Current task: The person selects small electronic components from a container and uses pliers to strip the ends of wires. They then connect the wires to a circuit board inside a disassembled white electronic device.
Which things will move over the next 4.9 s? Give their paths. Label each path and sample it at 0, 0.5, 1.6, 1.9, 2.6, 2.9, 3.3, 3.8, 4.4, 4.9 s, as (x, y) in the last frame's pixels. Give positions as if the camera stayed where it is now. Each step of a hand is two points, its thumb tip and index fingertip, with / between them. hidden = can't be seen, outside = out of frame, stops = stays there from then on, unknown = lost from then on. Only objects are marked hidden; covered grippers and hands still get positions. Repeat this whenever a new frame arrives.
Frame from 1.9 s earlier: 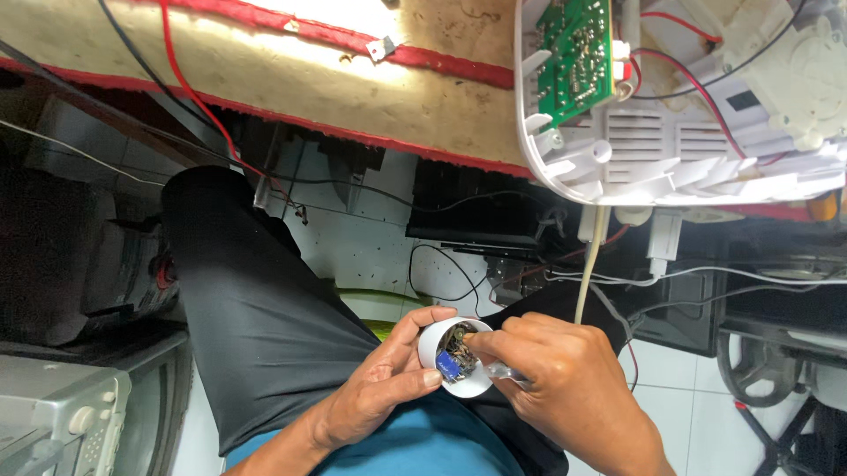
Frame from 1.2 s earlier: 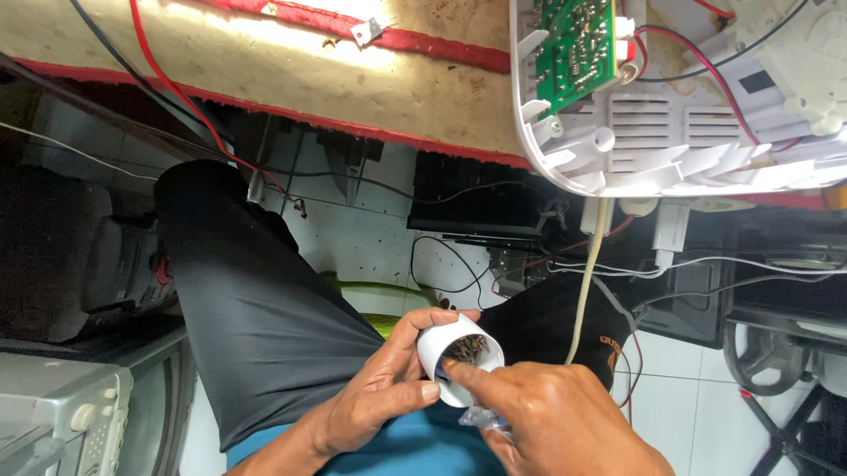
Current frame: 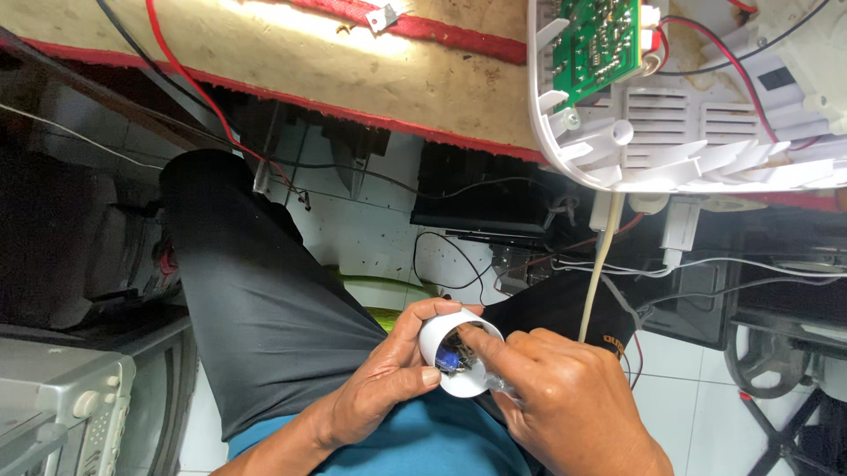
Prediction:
small white cup of screws: (461, 354) (456, 354) (446, 341) (449, 341) (430, 327) (426, 324) (428, 327) (431, 318) (433, 309) (414, 313)
small clear plastic bag of parts: (500, 385) hidden (551, 330) (555, 325) (461, 368) (455, 377) (448, 369) (426, 342) (405, 316) (398, 326)
small dark screw: hidden hidden (483, 315) (501, 294) hidden hidden hidden hidden hidden hidden
left hand: (436, 380)/(461, 314) (442, 383)/(468, 320) (418, 358)/(446, 306) (428, 360)/(451, 306) (434, 358)/(452, 308) (429, 352)/(450, 306) (425, 347)/(448, 307) (423, 348)/(441, 309) (404, 336)/(430, 302) (379, 326)/(409, 278)
right hand: (502, 380)/(469, 342) (488, 368)/(458, 351) (498, 329)/(486, 322) (516, 314)/(506, 302) (430, 342)/(429, 337) (419, 351)/(425, 344) (419, 348)/(422, 340) (419, 351)/(423, 346) (398, 380)/(402, 371) (514, 355)/(522, 353)

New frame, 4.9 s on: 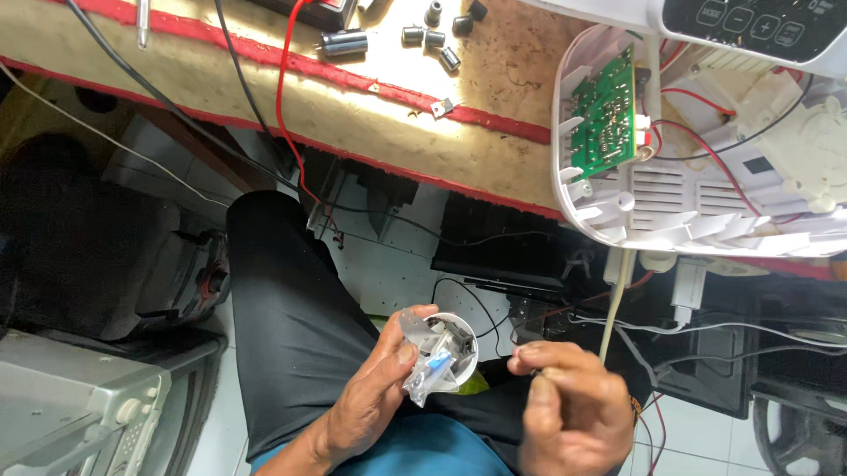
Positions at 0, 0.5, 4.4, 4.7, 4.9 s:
right hand: (535, 390)/(543, 388) (454, 388)/(447, 393) (471, 227)/(449, 215) (480, 142)/(473, 115) (462, 85)/(450, 86)

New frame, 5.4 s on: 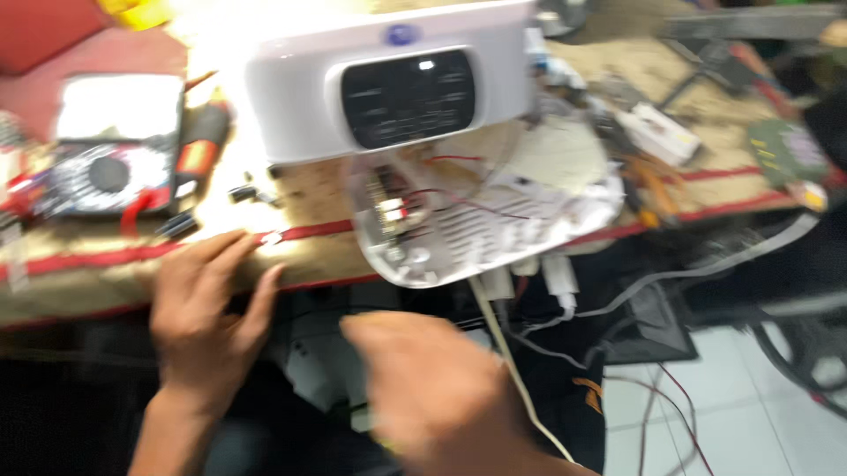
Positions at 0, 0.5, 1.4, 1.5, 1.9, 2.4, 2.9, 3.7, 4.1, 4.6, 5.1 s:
three-legged transistor: (271, 239) (279, 236) (307, 285) (344, 335) (385, 391) (404, 420) (404, 420) (405, 420) (407, 423) (407, 421) (400, 428)
orange-handled pliers: hidden (661, 163) (717, 261) (723, 272) (465, 453) (460, 439) (451, 452) stops
left hand: (276, 272)/(256, 242) (281, 256)/(277, 237) (299, 299)/(310, 293) (336, 353)/(346, 351) (378, 408)/(388, 399) (402, 434)/(401, 430) (394, 451)/(396, 442) (395, 456)/(404, 441) (398, 439)/(406, 445) (404, 438)/(406, 439) (394, 444)/(393, 453)
right hand: (389, 352)/(363, 321) (677, 167)/(686, 150) unknown

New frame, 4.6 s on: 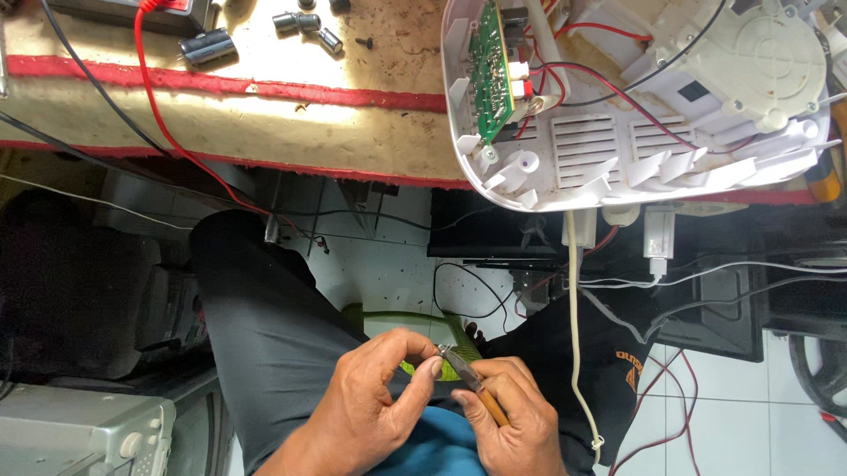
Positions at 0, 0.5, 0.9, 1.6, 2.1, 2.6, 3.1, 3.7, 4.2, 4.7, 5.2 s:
three-legged transistor: (441, 350) (430, 355) (432, 353) (429, 353) (429, 353) (429, 353) (437, 357) (418, 344) (409, 333) stops
orange-handled pliers: (478, 387) (474, 386) (470, 384) (468, 388) (469, 389) (468, 388) (473, 394) (453, 385) (445, 373) (448, 353) (445, 354)
left hand: (434, 368)/(435, 369) (421, 370)/(418, 379) (424, 369)/(432, 373) (418, 367)/(434, 380) (419, 367)/(433, 380) (416, 364)/(424, 389) (423, 369)/(427, 389) (412, 354)/(417, 380) (401, 343)/(402, 373) (404, 337)/(378, 375) (403, 337)/(384, 370)
right hand: (462, 399)/(477, 412) (458, 403)/(479, 402) (455, 398)/(470, 410) (453, 402)/(471, 414) (450, 402)/(468, 406) (469, 392)/(456, 370) (458, 403)/(455, 388) (440, 407)/(438, 403) (448, 390)/(439, 375) (465, 368)/(452, 350) (454, 366)/(443, 345)

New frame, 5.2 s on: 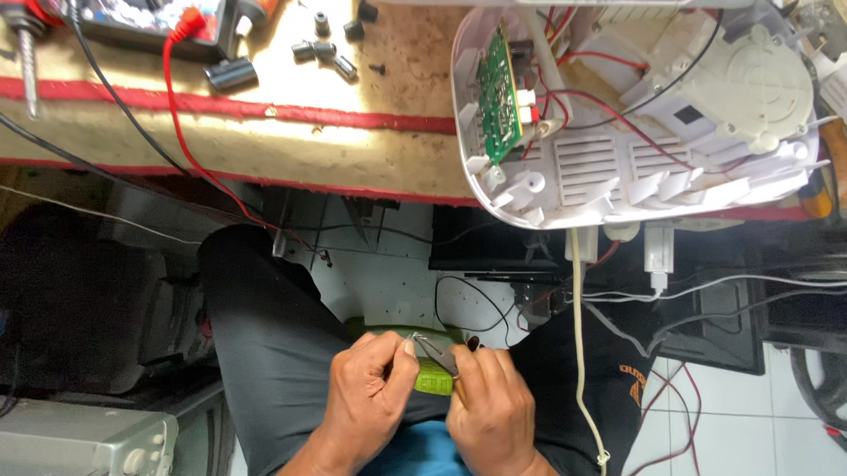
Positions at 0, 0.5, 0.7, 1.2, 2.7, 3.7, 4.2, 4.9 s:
three-legged transistor: (416, 337) (404, 332) (400, 341) (395, 333) (408, 322) (401, 331) (370, 316) (319, 292)
orange-handled pliers: (451, 365) (445, 371) (441, 375) (439, 353) (438, 348) (439, 354) (514, 322) outside
left hand: (410, 347)/(391, 380) (399, 348)/(394, 375) (393, 351)/(378, 381) (388, 343)/(357, 373) (403, 335)/(402, 355) (411, 361)/(392, 386) (362, 323)/(373, 352) (303, 304)/(335, 329)
right hand: (460, 376)/(449, 356) (437, 399)/(432, 390) (437, 391)/(432, 388) (457, 370)/(448, 353) (448, 368)/(438, 330) (455, 369)/(448, 354) (508, 361)/(471, 303) outside

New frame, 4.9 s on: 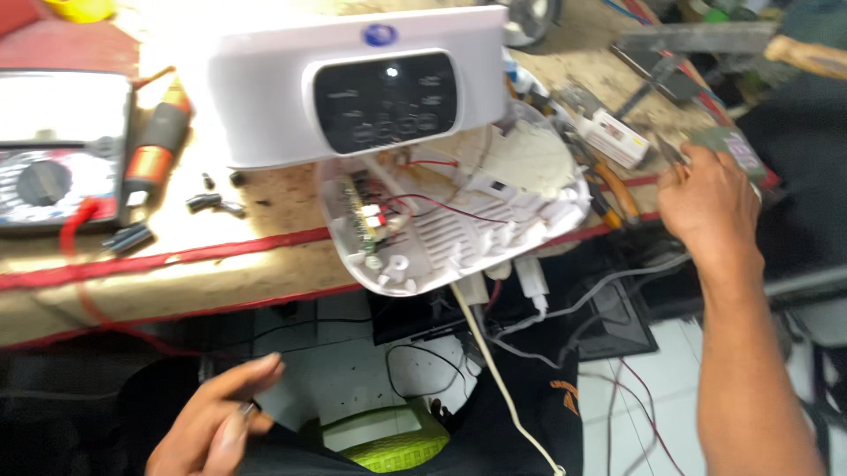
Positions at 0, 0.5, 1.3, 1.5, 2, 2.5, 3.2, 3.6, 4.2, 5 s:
three-legged transistor: (249, 409) (206, 227) (194, 196) (192, 189) (187, 173) (228, 236) (254, 220) (335, 239) hidden hidden
orange-handled pliers: (678, 161) (670, 180) (670, 180) (670, 180) (670, 180) (670, 180) (670, 180) (670, 180) (670, 180) hidden
white device top housing with control panel: (360, 90) (360, 90) (350, 86) (353, 82) (336, 86) (319, 106) (309, 107) (339, 84) (402, 97) (601, 97)
white device base with circuit board: (453, 205) (453, 205) (462, 194) (467, 190) (458, 191) (461, 179) (467, 178) (467, 178) (467, 178) (435, 177)
left hand: (234, 425)/(271, 439) (193, 241)/(236, 262) (182, 150)/(188, 150) (199, 156)/(202, 157) (191, 195)/(195, 195) (223, 259)/(235, 264) (248, 244)/(279, 245) (329, 254)/(369, 263) (410, 308)/(436, 309) (394, 77)/(411, 76)
right hand: (671, 174)/(683, 154) (646, 206)/(650, 189) (517, 238)/(542, 205) (530, 226)/(553, 179) (534, 208)/(544, 154) (533, 179)/(521, 130) (534, 154)/(582, 68) (378, 195)/(393, 83) (453, 258)/(500, 168) (574, 276)/(670, 249)

